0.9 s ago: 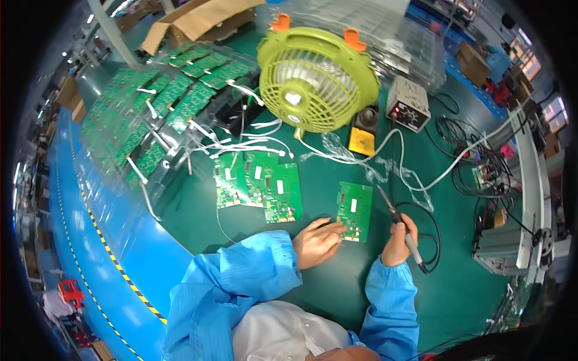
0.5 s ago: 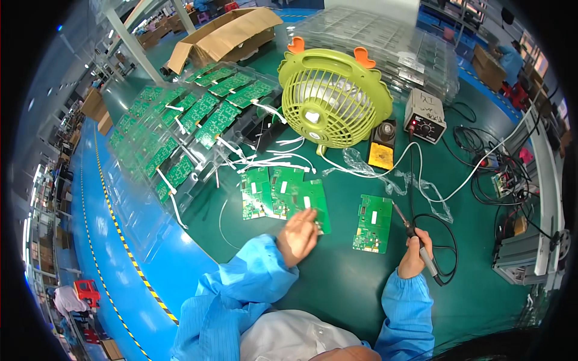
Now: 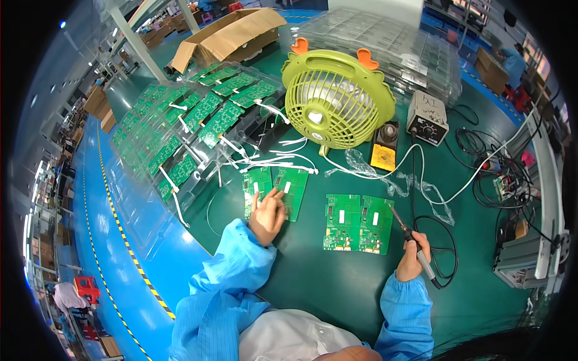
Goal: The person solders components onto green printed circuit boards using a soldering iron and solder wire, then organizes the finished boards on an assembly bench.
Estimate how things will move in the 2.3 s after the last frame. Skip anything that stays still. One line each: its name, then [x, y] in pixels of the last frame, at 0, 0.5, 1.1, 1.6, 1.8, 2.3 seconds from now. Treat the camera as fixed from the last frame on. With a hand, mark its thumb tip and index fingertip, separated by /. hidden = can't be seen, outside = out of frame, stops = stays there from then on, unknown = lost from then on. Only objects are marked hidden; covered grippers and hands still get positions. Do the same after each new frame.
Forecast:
soldering iron: [412, 239] [412, 243] [413, 244] [355, 231] [337, 235] [346, 228]
green circuit board: [289, 193] [324, 213] [329, 212] stops
green circuit board: [257, 191] [294, 210] [297, 210] stops
thin solder wire: [208, 213] [208, 213] [208, 213] [208, 213] [208, 213] [195, 167]
left hand: [285, 211]/[285, 207] [313, 242]/[312, 240] [299, 230]/[300, 229] [277, 225]/[276, 222] [279, 224]/[279, 221] [262, 209]/[261, 205]
right hand: [409, 241]/[411, 233] [409, 243]/[411, 234] [412, 246]/[414, 237] [342, 230]/[347, 222] [323, 230]/[331, 227] [336, 227]/[344, 222]

